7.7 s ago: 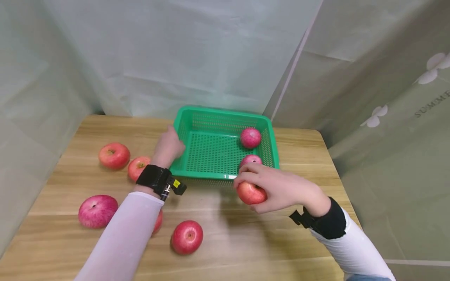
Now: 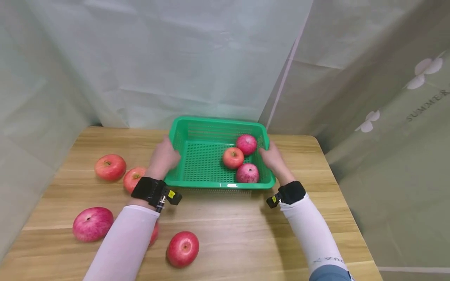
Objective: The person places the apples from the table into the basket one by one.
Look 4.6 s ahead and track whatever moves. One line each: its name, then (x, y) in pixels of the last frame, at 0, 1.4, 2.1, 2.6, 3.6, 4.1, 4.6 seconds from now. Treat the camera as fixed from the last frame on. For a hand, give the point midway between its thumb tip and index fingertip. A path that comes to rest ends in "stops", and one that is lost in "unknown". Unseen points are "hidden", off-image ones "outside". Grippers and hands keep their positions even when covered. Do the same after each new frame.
left hand: (162, 144) (165, 143) (166, 139) (167, 149) (188, 227) (194, 246) (191, 256)

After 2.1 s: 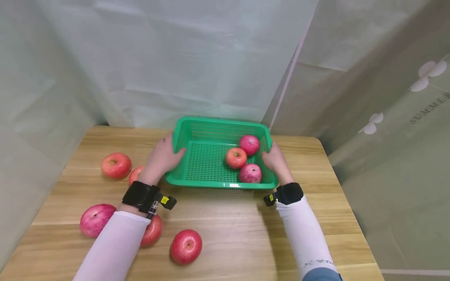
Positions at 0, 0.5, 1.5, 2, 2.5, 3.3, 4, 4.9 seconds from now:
left hand: (170, 139) (171, 148) (191, 225) (197, 244) (193, 254) (190, 253) (192, 250) (190, 249)

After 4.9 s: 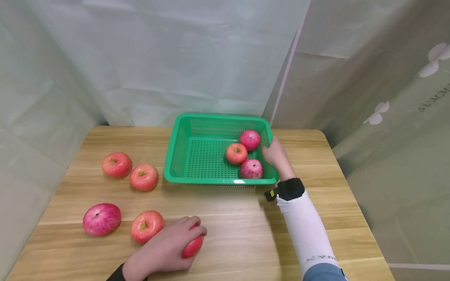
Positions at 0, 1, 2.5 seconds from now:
red apple: (188, 241) (195, 229) (210, 147)
left hand: (191, 246) (200, 239) (209, 147)

